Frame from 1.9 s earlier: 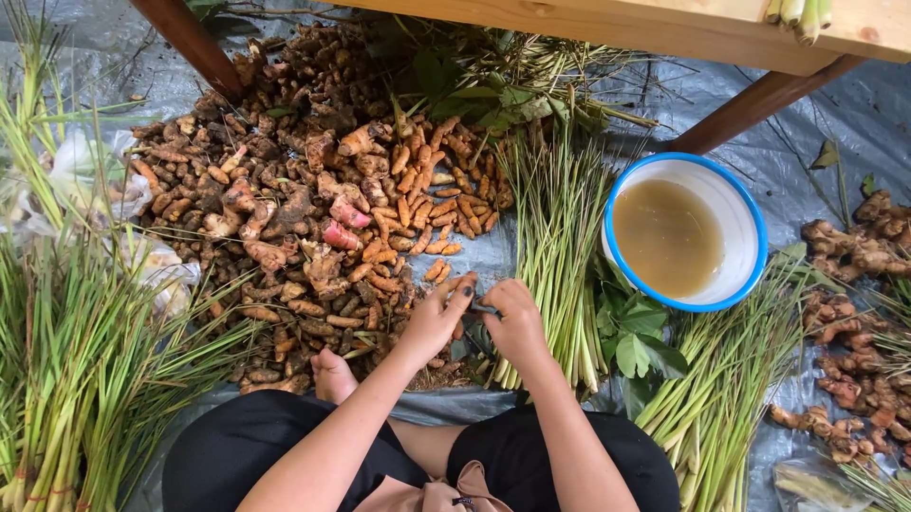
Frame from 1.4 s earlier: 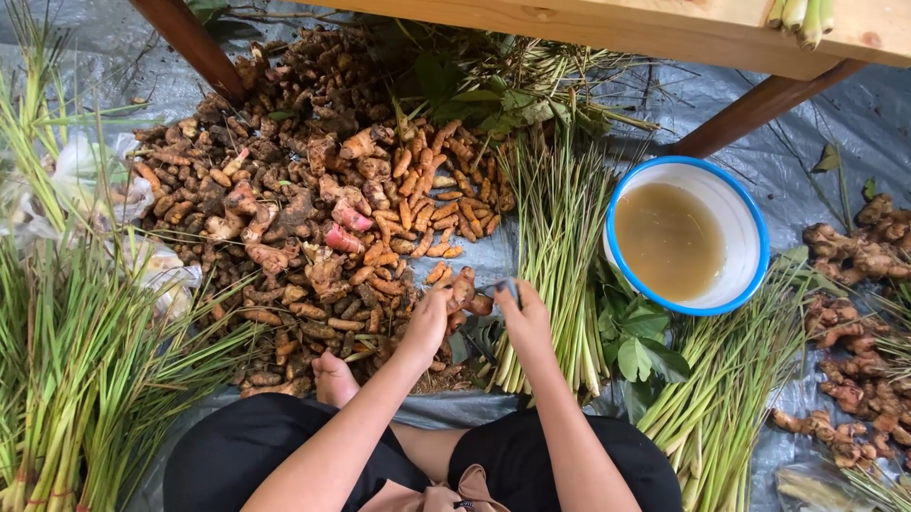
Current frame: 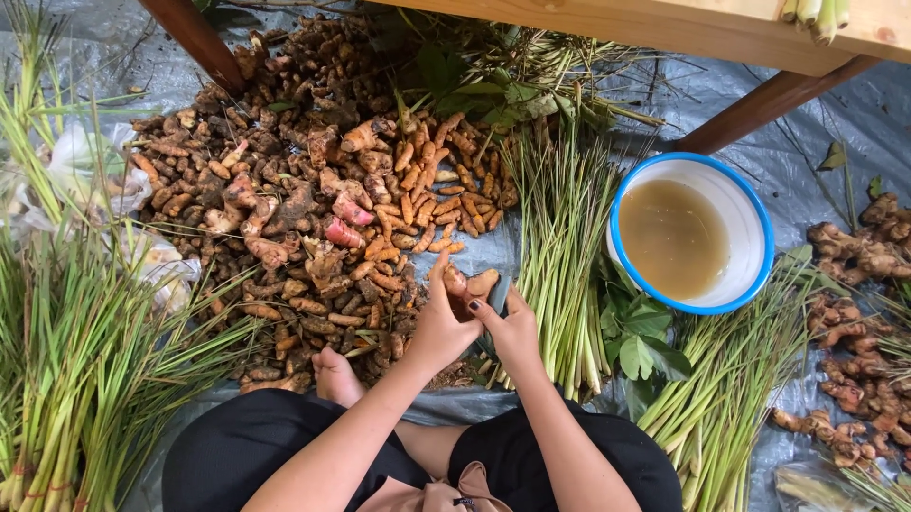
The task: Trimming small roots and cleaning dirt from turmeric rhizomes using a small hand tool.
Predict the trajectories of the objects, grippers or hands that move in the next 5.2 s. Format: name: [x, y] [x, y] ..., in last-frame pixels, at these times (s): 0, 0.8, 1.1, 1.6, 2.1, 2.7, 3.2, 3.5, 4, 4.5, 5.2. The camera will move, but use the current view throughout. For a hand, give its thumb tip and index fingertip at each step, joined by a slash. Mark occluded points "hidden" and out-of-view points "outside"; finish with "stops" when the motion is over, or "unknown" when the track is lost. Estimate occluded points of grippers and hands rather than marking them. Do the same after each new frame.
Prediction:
knobby brown rhizome: [468, 287] [461, 292] [453, 291] [452, 282] [460, 297] [480, 288] [466, 300] [470, 303] [454, 301] [451, 319] [469, 310]
blue-gray cleaning cloth: [500, 296] [495, 301] [479, 294] [468, 315] [472, 288] [500, 304] [504, 289] [487, 285] hidden hidden [508, 287]
left hand: [482, 314]/[445, 251] [473, 289]/[452, 281] [468, 288]/[461, 283] [444, 276]/[445, 294] [453, 285]/[449, 297] [467, 286]/[464, 265] [448, 280]/[461, 277] [448, 286]/[472, 282] [448, 266]/[447, 263] [439, 275]/[449, 276] [466, 301]/[458, 289]
right hand: [470, 305]/[476, 301] [485, 303]/[490, 295] [488, 308]/[485, 273] [472, 322]/[466, 310] [479, 298]/[474, 271] [502, 283]/[497, 293] [512, 290]/[494, 279] [495, 290]/[485, 273] [452, 314]/[442, 284] [463, 309]/[442, 305] [519, 288]/[514, 280]

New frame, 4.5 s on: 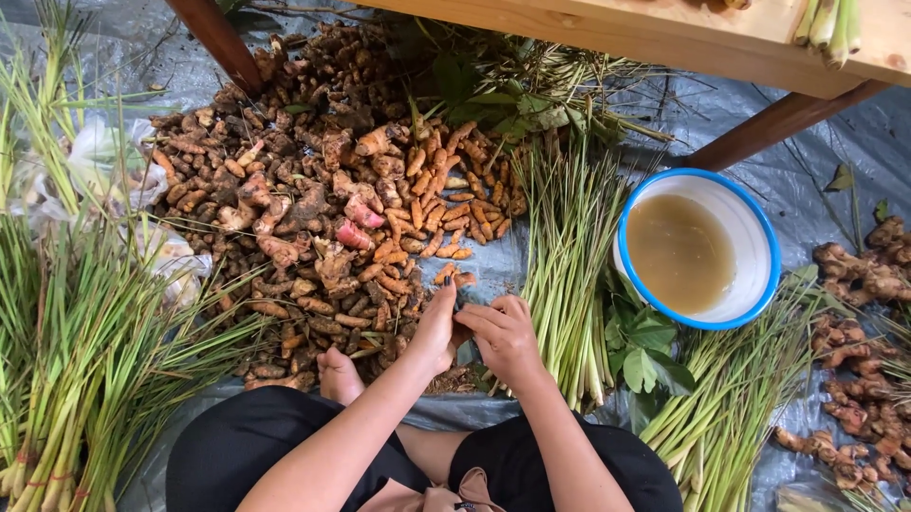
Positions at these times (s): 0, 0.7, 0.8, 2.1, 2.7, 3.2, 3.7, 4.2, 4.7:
knobby brown rhizome: [461, 327] [479, 319] [476, 324] [486, 324] [473, 324] [467, 311] [464, 308] [460, 308] [465, 326]
blue-gray cleaning cloth: hidden [518, 298] [508, 318] [502, 337] [476, 310] [498, 316] [497, 320] [496, 327] [485, 319]
left hand: [450, 284]/[459, 285] [476, 310]/[468, 298] [481, 310]/[476, 313] [463, 299]/[483, 317] [471, 305]/[477, 318] [458, 299]/[455, 301] [471, 306]/[450, 307] [472, 309]/[446, 306] [459, 299]/[463, 308]
right hand: [474, 317]/[454, 313] [529, 299]/[524, 291] [517, 301]/[511, 293] [513, 293]/[501, 309] [486, 313]/[476, 303] [474, 315]/[489, 290] [483, 316]/[487, 305] [486, 317]/[484, 314] [483, 319]/[481, 297]

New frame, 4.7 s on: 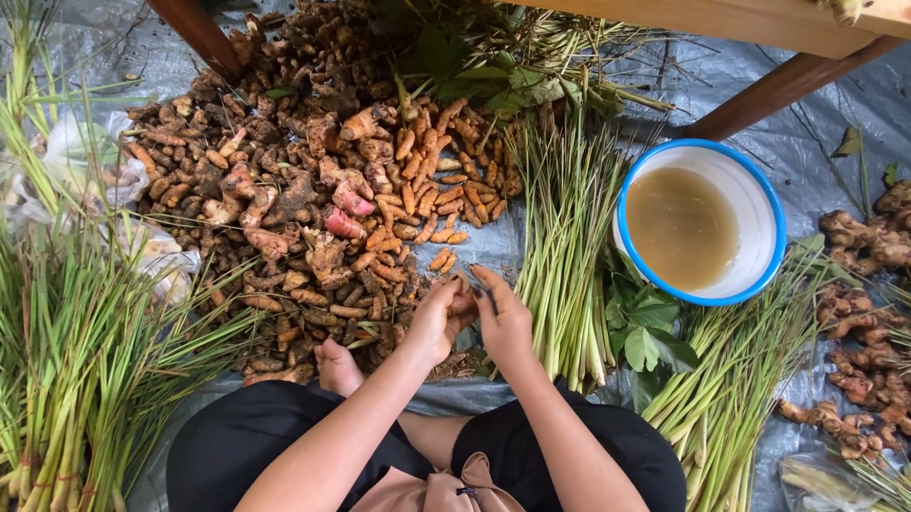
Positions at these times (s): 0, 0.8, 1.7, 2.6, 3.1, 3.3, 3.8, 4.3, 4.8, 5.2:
knobby brown rhizome: [463, 302] [447, 284] [483, 294] [488, 288] [489, 299] [469, 301] [507, 326] [507, 326] [413, 174] outside
blue-gray cleaning cloth: [483, 294] [460, 317] [501, 323] [502, 313] [510, 299] [482, 288] [519, 295] [497, 278] [459, 248] [439, 230]
left hand: [456, 275]/[461, 284] [431, 259]/[437, 279] [482, 276]/[496, 262] [477, 293]/[477, 274] [478, 289]/[479, 280] [474, 266]/[460, 276] [518, 335]/[500, 332] [488, 302]/[484, 314] [324, 226]/[339, 211] [342, 241]/[357, 232]
right hand: [480, 294]/[478, 271] [474, 313]/[463, 294] [501, 284]/[496, 292] [511, 288]/[501, 293] [539, 268]/[508, 273] [487, 285]/[488, 287] [514, 281]/[515, 295] [524, 323]/[511, 311] [413, 200]/[438, 185] outside

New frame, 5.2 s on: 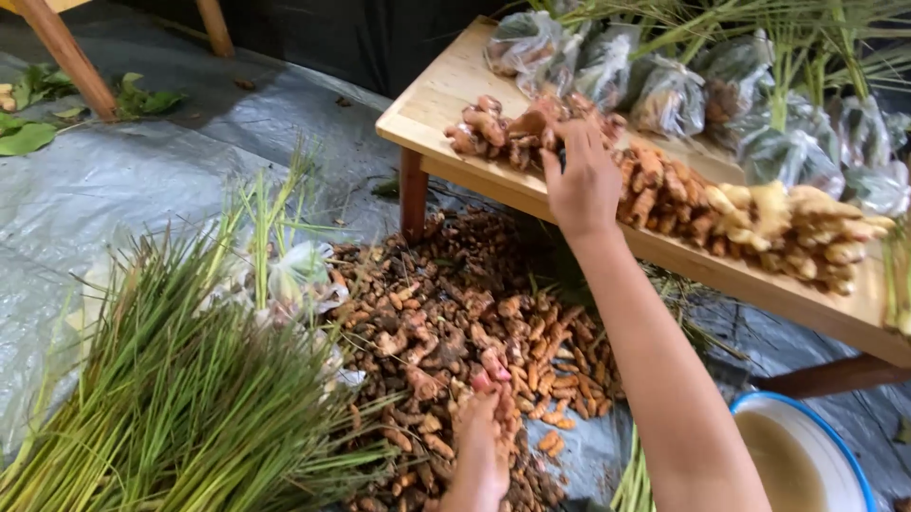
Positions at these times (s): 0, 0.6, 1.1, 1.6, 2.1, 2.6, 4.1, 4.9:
knobby brown rhizome: [548, 122] [515, 109] [537, 114] hidden hidden hidden hidden hidden
blue-gray cleaning cloth: [595, 410] [566, 382] [546, 361] outside outside [628, 508] outside outside
pink rhizome: [483, 381] [483, 381] [483, 381] [483, 381] [476, 378] [578, 436] [612, 509] outside
left hand: [492, 391]/[504, 387] [497, 402]/[503, 388] [442, 368]/[447, 363] [447, 362]/[450, 349] [474, 379]/[465, 369] [579, 435]/[576, 422] outside/[627, 483] outside/[643, 510]
right hand: [548, 152]/[560, 131] [538, 106]/[528, 87] [537, 341]/[554, 324] outside/[633, 511] outside outside/[648, 511] [615, 506]/[603, 504] [604, 503]/[597, 506]

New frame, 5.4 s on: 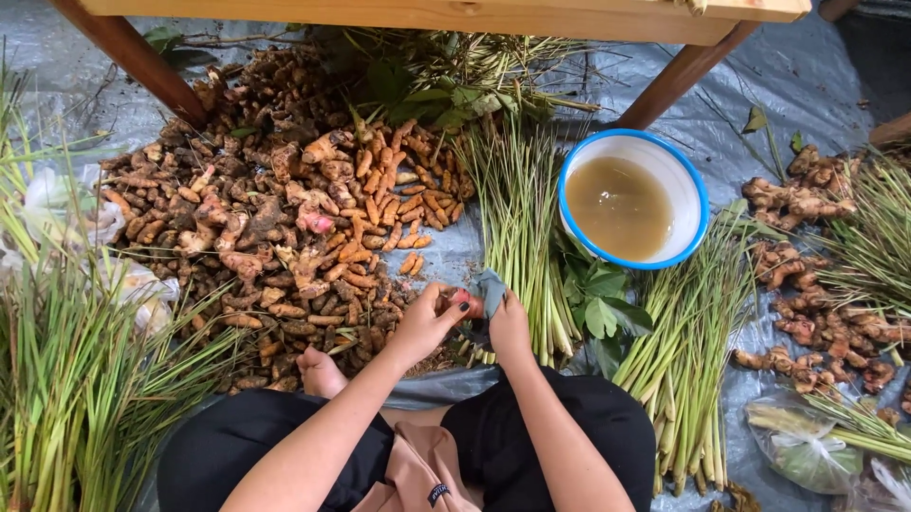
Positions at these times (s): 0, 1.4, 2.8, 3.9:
pink rhizome: [465, 303] [469, 309] [431, 300] [459, 315]
left hand: [465, 297]/[456, 297] [471, 300]/[464, 319] [412, 272]/[436, 306] [447, 282]/[470, 317]
right hand: [496, 295]/[496, 286] [498, 302]/[497, 286] [497, 287]/[496, 283] [495, 284]/[477, 298]

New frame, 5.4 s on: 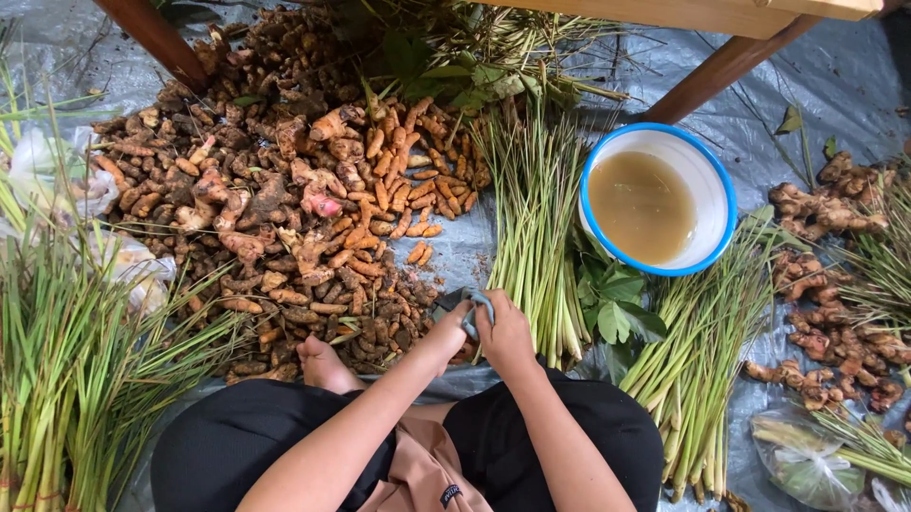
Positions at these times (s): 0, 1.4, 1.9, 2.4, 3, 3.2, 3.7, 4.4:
blue-gray cleaning cloth: [475, 313] [489, 311] [507, 296] [500, 296] [486, 315] [484, 319] [507, 295] [485, 307]
pink rhizome: [467, 327] [472, 306] [487, 314] [475, 287] [494, 279] [477, 282] [463, 284] [469, 306]
left hand: [466, 306]/[481, 319] [463, 286]/[471, 316] [467, 287]/[469, 318] [465, 292]/[472, 297] [476, 289]/[473, 279] [478, 285]/[475, 275] [453, 273]/[459, 269] [467, 287]/[469, 308]
right hand: [483, 303]/[478, 302] [469, 315]/[481, 299] [510, 284]/[500, 306] [503, 293]/[504, 282] [495, 288]/[495, 282] [486, 295]/[481, 291] [515, 286]/[508, 290] [475, 303]/[482, 286]

